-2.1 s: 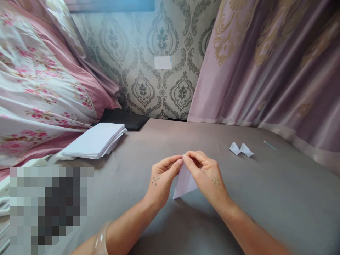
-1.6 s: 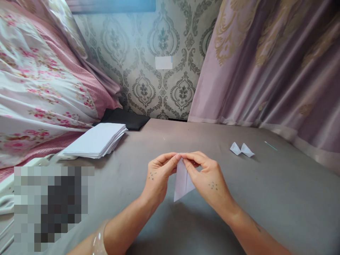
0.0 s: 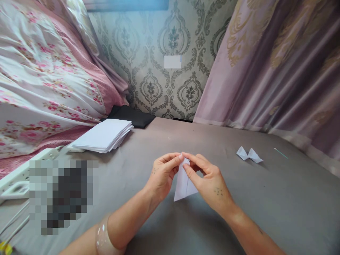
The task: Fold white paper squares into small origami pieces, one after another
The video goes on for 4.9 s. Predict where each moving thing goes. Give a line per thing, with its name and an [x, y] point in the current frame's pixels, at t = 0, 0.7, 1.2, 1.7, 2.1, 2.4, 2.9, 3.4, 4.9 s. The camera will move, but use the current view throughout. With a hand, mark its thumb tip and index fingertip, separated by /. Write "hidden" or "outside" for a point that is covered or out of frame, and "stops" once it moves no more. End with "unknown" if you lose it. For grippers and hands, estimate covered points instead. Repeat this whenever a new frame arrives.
folded white origami paper: [184, 182] [181, 182] [183, 183] [187, 190] [186, 191] [189, 189] [198, 178] [195, 176] [186, 176]
left hand: [183, 157]/[183, 157] [185, 157]/[185, 154] [186, 158]/[183, 157] [188, 161]/[184, 164] [186, 164]/[183, 167] [187, 163]/[186, 167] [193, 170]/[194, 172] [196, 177]/[195, 173] [183, 176]/[183, 165]
right hand: [186, 165]/[181, 154] [192, 174]/[182, 154] [190, 159]/[182, 161] [185, 164]/[183, 167] [183, 169]/[184, 173] [185, 168]/[186, 172] [199, 159]/[197, 162] [197, 159]/[193, 162] [191, 175]/[191, 166]

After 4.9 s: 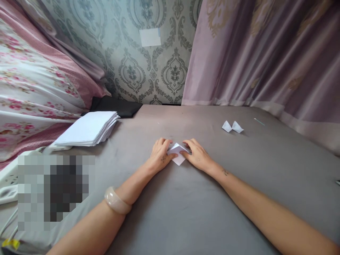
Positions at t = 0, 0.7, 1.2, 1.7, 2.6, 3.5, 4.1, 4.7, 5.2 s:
left hand: [175, 154]/[174, 144] [172, 156]/[175, 157] [169, 156]/[175, 157] [175, 155]/[176, 154] [181, 157]/[180, 159] [170, 153]/[174, 154] [169, 152]/[175, 152] [180, 157]/[182, 153] [181, 159]/[181, 155]
right hand: [182, 152]/[181, 144] [192, 155]/[185, 155] [196, 157]/[186, 156] [184, 151]/[179, 145] [184, 152]/[179, 146] [186, 163]/[179, 161] [186, 168]/[178, 162] [189, 166]/[180, 165] [194, 158]/[186, 155]

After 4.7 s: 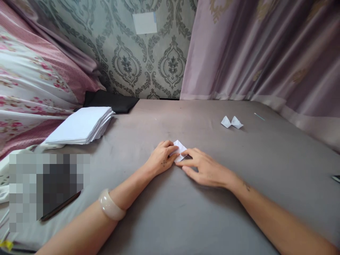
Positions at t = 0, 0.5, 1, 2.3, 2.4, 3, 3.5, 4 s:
left hand: [178, 154]/[180, 150] [179, 156]/[179, 152] [178, 156]/[180, 154] [171, 156]/[174, 151] [171, 155]/[173, 151] [168, 151]/[170, 152] [168, 148]/[168, 150] [166, 147]/[166, 150]
right hand: [187, 164]/[177, 162] [192, 155]/[184, 152] [190, 151]/[184, 151] [187, 159]/[176, 148] [184, 160]/[176, 150] [187, 153]/[185, 155] [188, 149]/[188, 153] [188, 147]/[188, 152]

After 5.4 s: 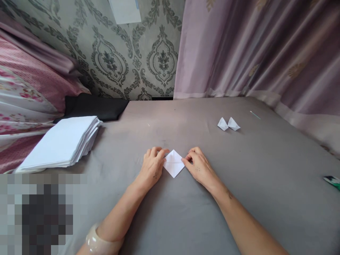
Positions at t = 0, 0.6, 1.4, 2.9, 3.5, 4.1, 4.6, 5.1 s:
folded white origami paper: [174, 163] [173, 165] [169, 160] [173, 164] [173, 163] [174, 167] [169, 155] [174, 159]
left hand: [162, 159]/[169, 154] [163, 162]/[176, 158] [146, 154]/[149, 154] [162, 171]/[173, 162] [163, 163]/[167, 159] [170, 161]/[166, 158] [166, 161]/[167, 156] [165, 162]/[169, 160]
right hand: [184, 159]/[187, 162] [186, 158]/[178, 155] [166, 174]/[161, 162] [177, 159]/[171, 155] [174, 161]/[175, 150] [175, 160]/[177, 152] [174, 161]/[174, 157] [180, 158]/[177, 153]

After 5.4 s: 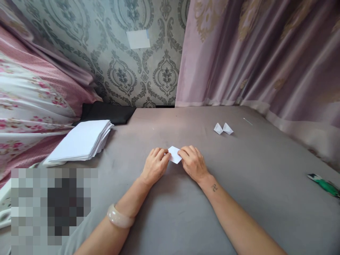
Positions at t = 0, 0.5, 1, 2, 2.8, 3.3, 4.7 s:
left hand: [168, 158]/[171, 157] [168, 161]/[169, 161] [165, 159]/[166, 161] [165, 157]/[164, 161] [164, 158]/[174, 153] [165, 159]/[176, 155] [152, 150]/[155, 148]
right hand: [182, 155]/[177, 156] [181, 160]/[178, 160] [183, 156]/[182, 160] [181, 155]/[184, 158] [181, 155]/[184, 157] [193, 161]/[181, 159] [166, 170]/[163, 159]

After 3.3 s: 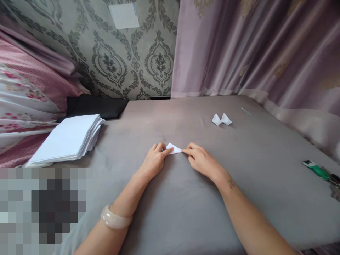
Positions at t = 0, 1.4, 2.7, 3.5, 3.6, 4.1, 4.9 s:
left hand: [162, 154]/[174, 149] [148, 145]/[152, 143] [162, 157]/[171, 153] [170, 152]/[165, 151] [168, 150]/[161, 148] [175, 155]/[173, 151] [172, 150]/[169, 149]
right hand: [192, 155]/[179, 153] [164, 166]/[161, 155] [176, 159]/[172, 155] [180, 147]/[178, 145] [183, 143]/[183, 140] [178, 148]/[176, 150] [179, 150]/[175, 139]

